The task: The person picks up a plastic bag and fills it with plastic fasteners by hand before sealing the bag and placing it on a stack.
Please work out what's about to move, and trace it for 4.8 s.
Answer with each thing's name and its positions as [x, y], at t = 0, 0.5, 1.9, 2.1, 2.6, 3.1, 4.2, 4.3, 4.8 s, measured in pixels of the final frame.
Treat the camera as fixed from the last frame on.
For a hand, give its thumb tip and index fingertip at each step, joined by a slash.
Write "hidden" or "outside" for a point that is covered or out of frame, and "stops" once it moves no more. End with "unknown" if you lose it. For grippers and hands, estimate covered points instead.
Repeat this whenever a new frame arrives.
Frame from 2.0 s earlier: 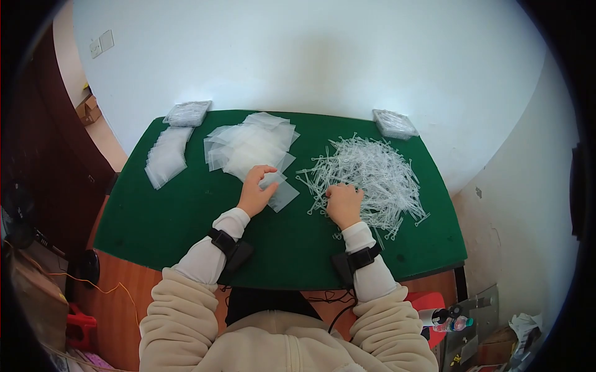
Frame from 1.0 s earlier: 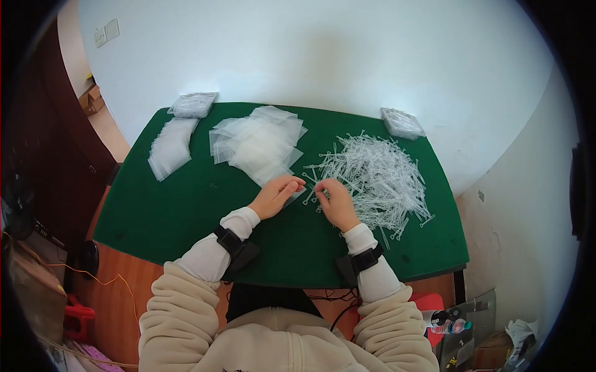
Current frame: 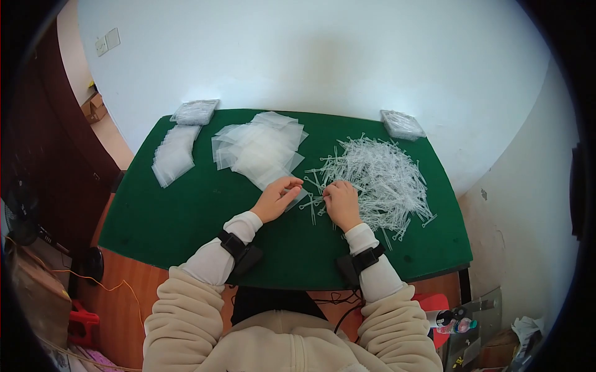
bunch of clear plastic fasteners: [317, 202] [305, 200] [284, 186] [285, 185] [304, 200] [306, 205] [287, 187] [282, 184] [299, 195]
left hand: [297, 190]/[301, 184] [302, 195]/[306, 188] [287, 182]/[289, 183] [286, 180]/[290, 180] [303, 195]/[313, 200] [307, 199]/[316, 203] [286, 180]/[296, 182] [282, 178]/[291, 179] [301, 192]/[309, 195]
right hand: [326, 198]/[327, 193] [310, 203]/[311, 200] [318, 199]/[321, 197] [315, 196]/[316, 193] [314, 192]/[314, 181] [312, 193]/[311, 188] [317, 205]/[318, 201] [317, 200]/[318, 197] [318, 194]/[319, 177]

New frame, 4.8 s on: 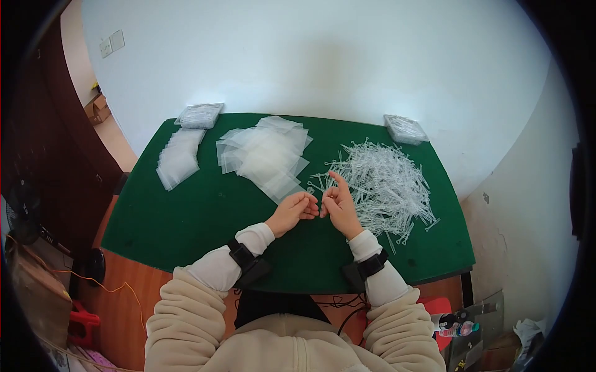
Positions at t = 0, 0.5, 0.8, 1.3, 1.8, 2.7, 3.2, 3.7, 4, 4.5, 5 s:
bunch of clear plastic fasteners: [306, 200] [310, 205] [302, 195] [297, 191] [297, 191] [314, 206] [306, 196] [298, 190] [299, 191] stops
left hand: [308, 196]/[316, 200] [313, 203]/[322, 207] [304, 192]/[313, 196] [298, 187]/[307, 191] [296, 186]/[305, 190] [314, 203]/[323, 210] [309, 198]/[316, 203] [298, 188]/[305, 193] unknown
right hand: [325, 199]/[326, 181] [319, 202]/[319, 192] [328, 203]/[329, 191] [332, 214]/[329, 209] [328, 197]/[327, 193] [323, 198]/[323, 195] [329, 197]/[331, 192] [331, 207]/[341, 205] [336, 208]/[341, 209] [325, 204]/[327, 201] [323, 199]/[320, 192]

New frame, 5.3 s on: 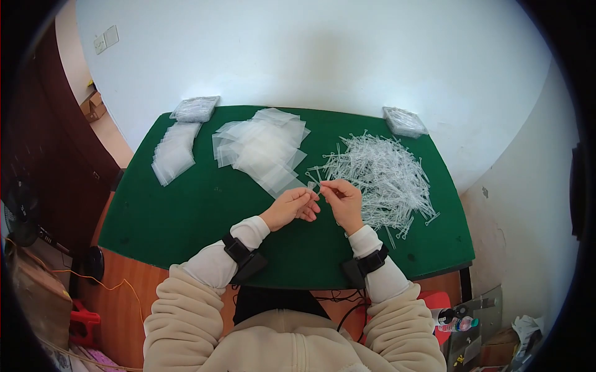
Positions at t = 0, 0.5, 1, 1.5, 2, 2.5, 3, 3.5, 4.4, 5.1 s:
bunch of clear plastic fasteners: [308, 194] [311, 200] [311, 199] [311, 193] [300, 186] [298, 185] [290, 180] [311, 201] [298, 184] [295, 184]
left hand: [309, 194]/[317, 200] [313, 201]/[320, 206] [314, 201]/[319, 208] [311, 197]/[319, 201] [301, 186]/[308, 192] [298, 184]/[306, 191] [290, 178]/[298, 181] [311, 200]/[317, 208] [299, 184]/[307, 190] [295, 182]/[302, 186]
right hand: [323, 190]/[322, 185] [319, 194]/[320, 189] [320, 192]/[320, 188] [328, 186]/[327, 182] [336, 197]/[337, 197] [328, 187]/[327, 186] [322, 202]/[319, 198] [321, 195]/[322, 184] [322, 197]/[318, 187] [326, 197]/[325, 194]

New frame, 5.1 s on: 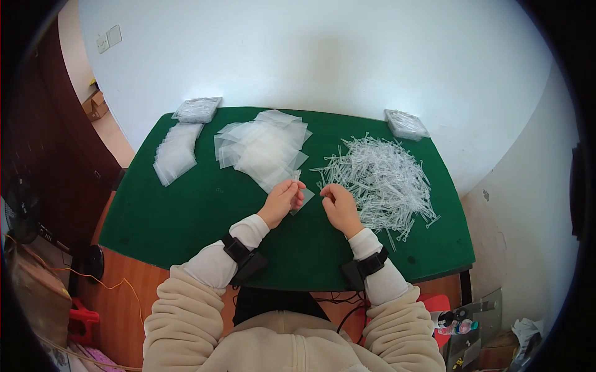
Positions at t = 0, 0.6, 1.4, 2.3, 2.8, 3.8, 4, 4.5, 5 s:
bunch of clear plastic fasteners: [296, 185] [306, 196] [313, 205] [314, 208] [313, 205] [299, 186] [300, 187] [303, 192] [309, 195]
left hand: [296, 184]/[304, 188] [310, 195]/[318, 201] [317, 207]/[324, 213] [316, 212]/[319, 216] [316, 210]/[318, 214] [303, 186]/[312, 186] [305, 188]/[313, 189] [309, 194]/[315, 194] [312, 200]/[318, 203]
right hand: [327, 198]/[326, 196] [320, 196]/[320, 187] [322, 196]/[321, 188] [330, 192]/[339, 176] [342, 194]/[343, 192] [319, 195]/[316, 199] [319, 195]/[315, 200] [315, 197]/[309, 200] [333, 191]/[342, 183]

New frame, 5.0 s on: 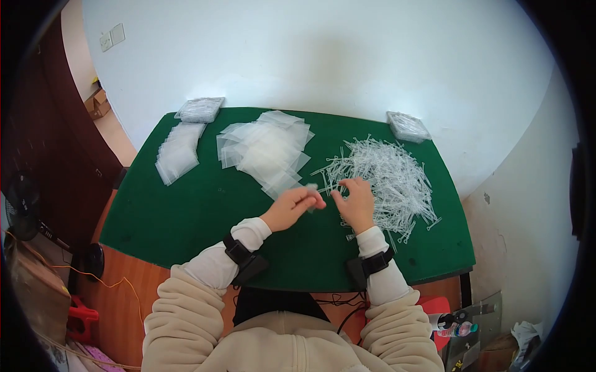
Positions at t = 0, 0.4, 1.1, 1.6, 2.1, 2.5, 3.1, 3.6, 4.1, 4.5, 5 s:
bunch of clear plastic fasteners: [311, 196] [321, 215] [301, 190] [305, 195] [313, 207] [313, 210] [314, 208] [314, 210] [308, 198] [306, 197] [313, 209]
left hand: [314, 201]/[320, 204] [321, 222]/[324, 225] [306, 191]/[313, 192] [308, 193]/[314, 198] [317, 207]/[324, 210] [317, 212]/[323, 216] [315, 215]/[320, 216] [316, 216]/[320, 216] [312, 204]/[318, 205] [309, 199]/[315, 201] [316, 212]/[321, 216]
right hand: [335, 192]/[344, 184] [344, 201]/[348, 196] [343, 185]/[343, 180] [330, 193]/[326, 192] [326, 195]/[323, 193] [325, 196]/[325, 191] [322, 204]/[320, 199] [339, 212]/[343, 207] [342, 198]/[341, 196] [329, 199]/[326, 191] [326, 199]/[325, 196]

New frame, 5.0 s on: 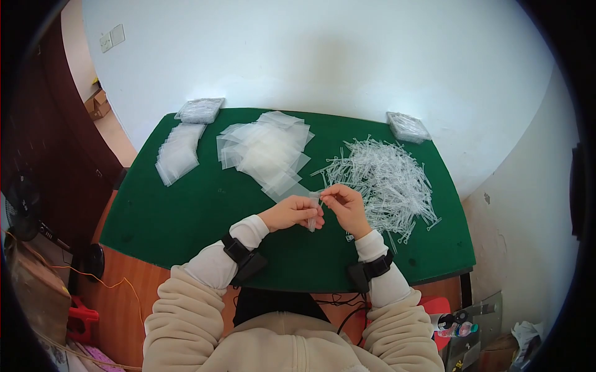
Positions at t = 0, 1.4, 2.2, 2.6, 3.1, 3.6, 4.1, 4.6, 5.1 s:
bunch of clear plastic fasteners: [313, 210] [314, 205] [315, 206] [314, 206] [272, 166] [278, 171] [283, 176] [288, 181] [287, 179]
small clear zip bag: [298, 196] [298, 196] [298, 196] [298, 196] [291, 198] [301, 208] [311, 216] [312, 218] [314, 207]
left hand: [316, 212]/[321, 216] [317, 213]/[319, 210] [316, 213]/[316, 212] [317, 214]/[318, 212] [276, 166]/[283, 168] unknown
right hand: [326, 199]/[325, 197] [316, 210]/[318, 206] [316, 210]/[319, 206] [316, 210]/[319, 207] [297, 220]/[298, 202] [302, 221]/[303, 202] [304, 228]/[308, 198] [303, 224]/[314, 189] [304, 220]/[317, 184]

